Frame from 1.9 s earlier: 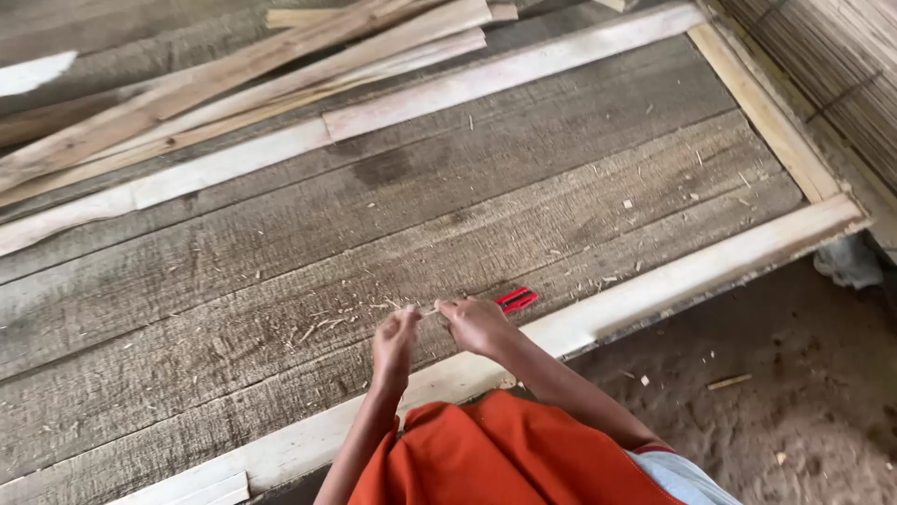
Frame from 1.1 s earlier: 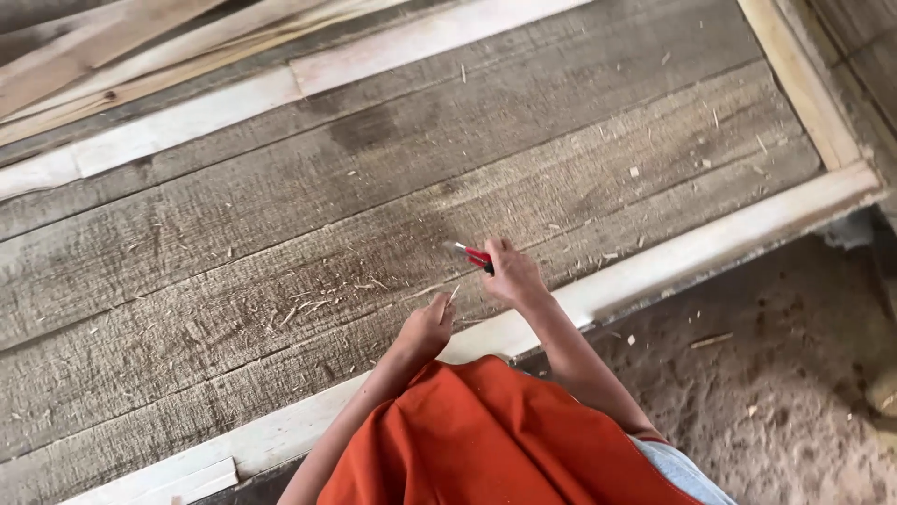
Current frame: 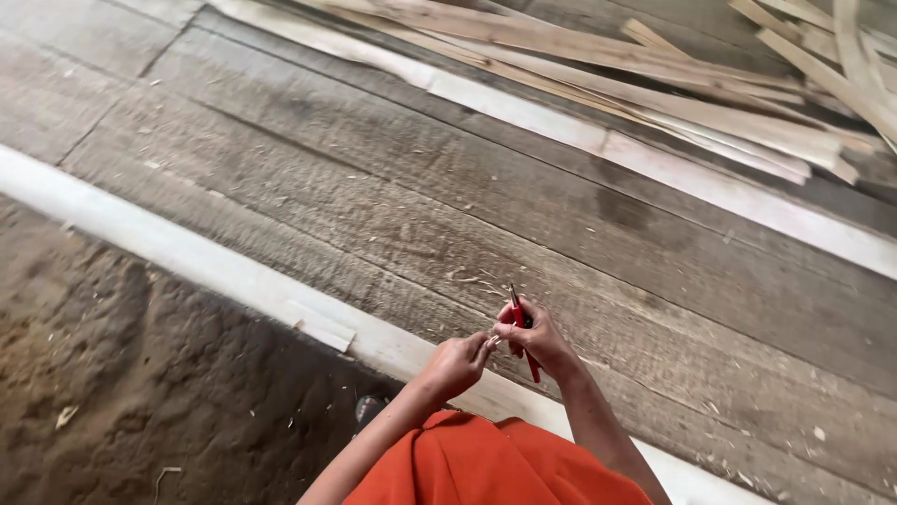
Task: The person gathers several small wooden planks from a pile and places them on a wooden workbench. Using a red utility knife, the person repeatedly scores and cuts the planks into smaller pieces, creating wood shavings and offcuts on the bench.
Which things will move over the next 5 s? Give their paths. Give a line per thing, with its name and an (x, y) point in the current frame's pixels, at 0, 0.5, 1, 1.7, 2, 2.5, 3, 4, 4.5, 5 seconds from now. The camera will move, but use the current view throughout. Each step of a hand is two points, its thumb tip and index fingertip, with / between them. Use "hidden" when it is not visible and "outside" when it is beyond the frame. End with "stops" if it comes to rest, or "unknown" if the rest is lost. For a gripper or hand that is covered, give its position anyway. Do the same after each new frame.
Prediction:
red utility knife: (524, 332) (335, 288) (179, 263) outside outside outside outside outside outside outside
thin wood sliver: (495, 338) (348, 368) (133, 317) hidden hidden hidden hidden hidden hidden hidden
left hand: (492, 343)/(489, 351) (346, 382)/(339, 380) (207, 343)/(224, 328) (3, 211)/(21, 191) outside outside outside outside outside outside
right hand: (490, 329)/(499, 320) (333, 307)/(337, 296) (168, 268)/(205, 253) outside outside outside outside outside outside outside

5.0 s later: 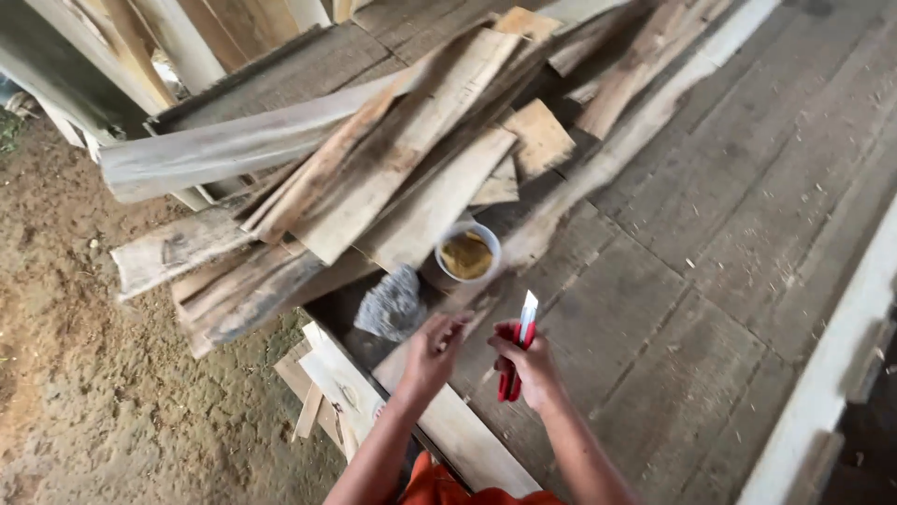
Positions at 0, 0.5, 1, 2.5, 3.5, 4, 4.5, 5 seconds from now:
red utility knife: (517, 349) (403, 238) (384, 208) (421, 203) (633, 349) (665, 405) (544, 275) (487, 215)
stack of long brown veneer sheets: (371, 154) (374, 143) (378, 146) (403, 136) (603, 246) (643, 323) (683, 303) (683, 303)
stack of pale veneer sheets: (448, 194) (448, 194) (448, 194) (448, 194) (448, 194) (448, 194) (448, 194) (426, 201)
left hand: (465, 329)/(471, 317) (311, 219)/(284, 189) (301, 200)/(288, 199) (324, 194)/(289, 172) (539, 335)/(491, 279) (577, 398)/(548, 345) (469, 294)/(467, 272) (356, 213)/(321, 199)
right hand: (489, 339)/(495, 330) (383, 219)/(397, 218) (365, 187)/(382, 188) (392, 200)/(414, 190) (599, 337)/(625, 317) (652, 381)/(663, 384) (521, 258)/(533, 252) (482, 188)/(499, 198)

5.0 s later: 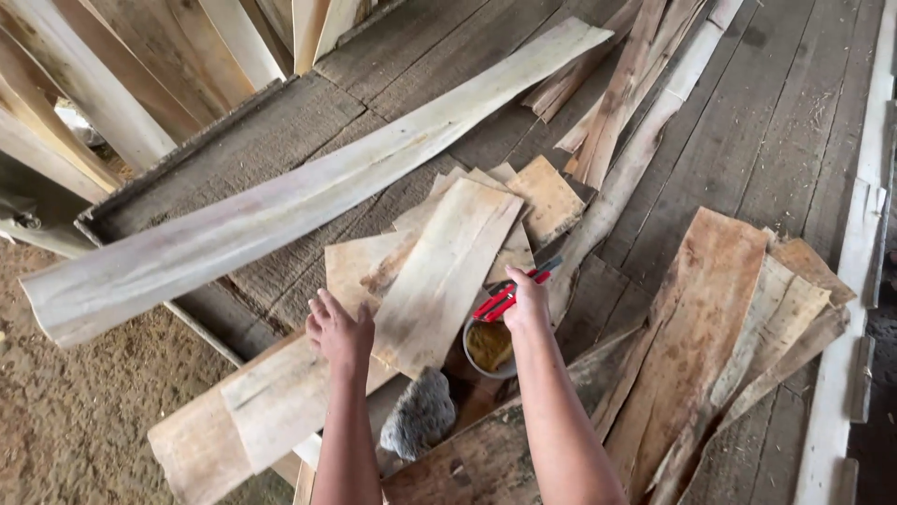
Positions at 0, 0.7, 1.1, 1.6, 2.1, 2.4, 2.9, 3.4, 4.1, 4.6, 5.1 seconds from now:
red utility knife: (512, 292) (505, 275) (500, 239) (628, 322) (741, 402) (688, 436) (559, 329) (492, 276) (482, 280) (458, 252) (539, 304)
stack of pale veneer sheets: (435, 274) (432, 260) (424, 223) (535, 312) (642, 399) (652, 417) (675, 383) stops
bundle of short veneer pieces: hidden hidden hidden (445, 221) (445, 221) (445, 221) (445, 221) (458, 229) (457, 230) (443, 200) (499, 224)
left hand: (367, 306)/(323, 293) (371, 287)/(328, 284) (341, 253)/(284, 246) (463, 347)/(405, 340) (590, 447)/(554, 409) (596, 459)/(569, 424) (441, 346)/(435, 333) (397, 304)/(372, 294) (415, 258)/(389, 271) (397, 236)/(372, 247) (453, 297)/(410, 314)
right hand: (503, 265)/(520, 272) (495, 258)/(513, 258) (484, 212)/(500, 216) (602, 290)/(616, 295) (724, 387)/(743, 387) (670, 447)/(674, 439) (531, 315)/(534, 305) (477, 250)/(486, 252) (473, 259)/(486, 268) (451, 229)/(456, 232) (516, 269)/(522, 274)

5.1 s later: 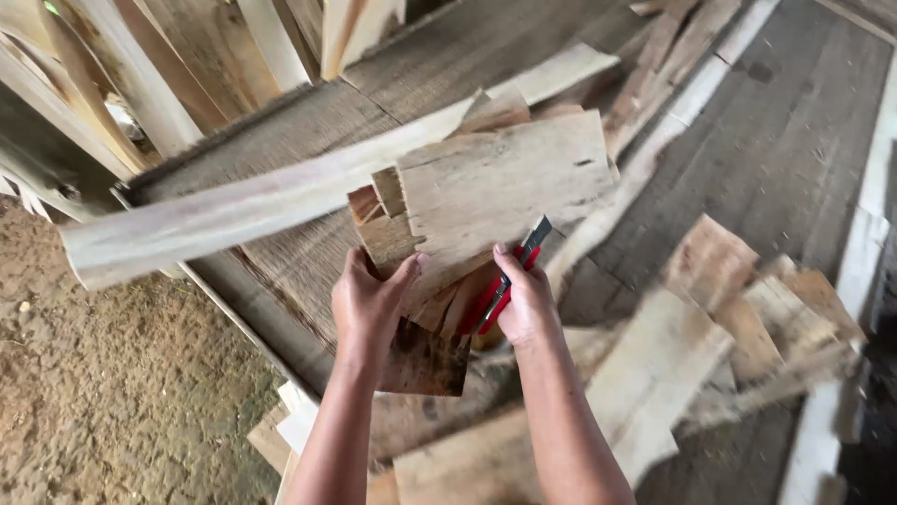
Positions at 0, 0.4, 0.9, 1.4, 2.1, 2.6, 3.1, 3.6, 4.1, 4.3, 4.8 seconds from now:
red utility knife: (510, 278) (646, 463) outside outside outside outside (877, 355) (828, 344) (870, 293) (893, 284) outside
stack of pale veneer sheets: (645, 379) (645, 379) (645, 379) (645, 379) (645, 379) (608, 387) (588, 394) (653, 432) (617, 440) (617, 440) hidden
bundle of short veneer pieces: (484, 210) (582, 373) (666, 504) outside (869, 466) outside (774, 307) (714, 334) (752, 284) (785, 276) (880, 235)
left hand: (426, 257)/(389, 274) (585, 468)/(543, 460) outside outside outside (641, 411)/(623, 404) (643, 392)/(615, 407) (746, 387)/(723, 385) (787, 358)/(783, 335) (824, 335)/(849, 312) outside
right hand: (490, 242)/(497, 250) (622, 426)/(634, 431) outside outside outside outside (861, 338)/(847, 325) (816, 346)/(783, 324) (849, 288)/(831, 278) (873, 274)/(854, 264) outside

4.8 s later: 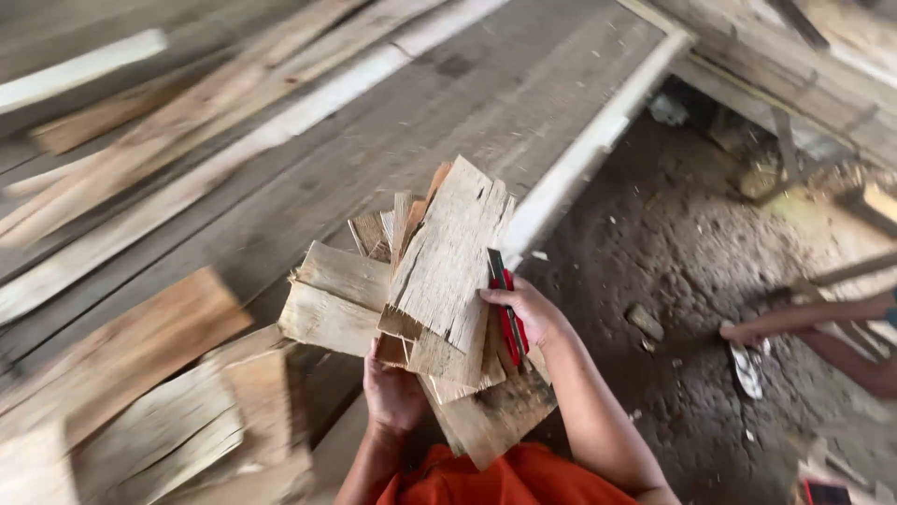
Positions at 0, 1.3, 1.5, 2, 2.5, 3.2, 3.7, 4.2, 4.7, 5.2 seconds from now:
red utility knife: (507, 309) (581, 73) (574, 43) (554, 69) (571, 48) (551, 55) (567, 20) outside (572, 22) (559, 63)
bundle of short veneer pieces: (435, 288) (536, 71) (525, 52) (533, 58) (537, 49) (505, 82) (506, 78) (507, 69) (517, 51) (512, 59)
pale veneer piece with split ends: hidden hidden hidden hidden hidden (546, 74) (559, 51) (553, 16) (563, 12) (563, 12)
orange-brown veneer piece: (425, 203) outside outside outside outside outside outside (524, 41) stops
left hand: (379, 341)/(409, 325) (515, 152)/(519, 149) (534, 135)/(528, 131) (557, 90)/(559, 104) (539, 85)/(526, 101) (527, 103)/(506, 142) (527, 97)/(508, 135) (530, 92)/(510, 126) (541, 79)/(511, 93) (555, 90)/(527, 77)
right hand: (481, 294)/(483, 280) (566, 69)/(565, 74) (555, 43)/(560, 43) (558, 76)/(551, 76) (564, 51)/(553, 56) (555, 62)/(552, 61) (567, 27)/(562, 26) (587, 0)/outside (569, 26)/(565, 27) (551, 63)/(545, 61)

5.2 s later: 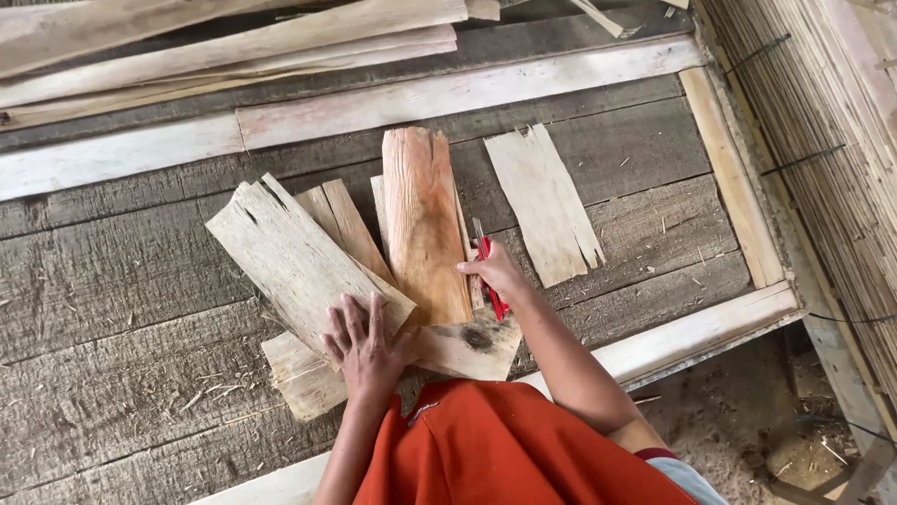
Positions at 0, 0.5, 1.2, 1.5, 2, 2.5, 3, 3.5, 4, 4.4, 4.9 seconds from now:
red utility knife: (489, 271) (481, 265) (545, 254) (509, 257) (441, 304) (510, 259) (534, 287) (592, 258) (600, 250) (611, 243) (647, 202)
bundle of short veneer pieces: (320, 281) (311, 282) (302, 281) (298, 287) (309, 283) (355, 256) (373, 265) stops
pale veneer piece with split ends: (544, 205) (544, 205) (544, 205) (544, 205) (544, 205) (544, 205) (544, 205) (543, 201) (552, 199) (556, 206) (578, 193)
orange-brown veneer piece: (426, 227) (402, 213) (481, 230) (457, 246) stops
left hand: (407, 335)/(375, 293) (393, 349)/(364, 300) (367, 353)/(363, 302) (356, 341)/(346, 305) (388, 336)/(390, 312) (345, 324)/(324, 309) (322, 318)/(261, 300) (422, 311)/(412, 295) (551, 276)/(526, 251) (547, 254)/(511, 247) (572, 243)/(562, 239)
right hand: (467, 270)/(481, 249) (453, 272)/(463, 264) (533, 267)/(528, 245) (492, 276)/(501, 253) (409, 294)/(414, 280) (485, 248)/(491, 237) (507, 279)/(514, 268) (574, 271)/(585, 258) (588, 267)/(595, 250) (604, 252)/(599, 242) (643, 219)/(632, 212)

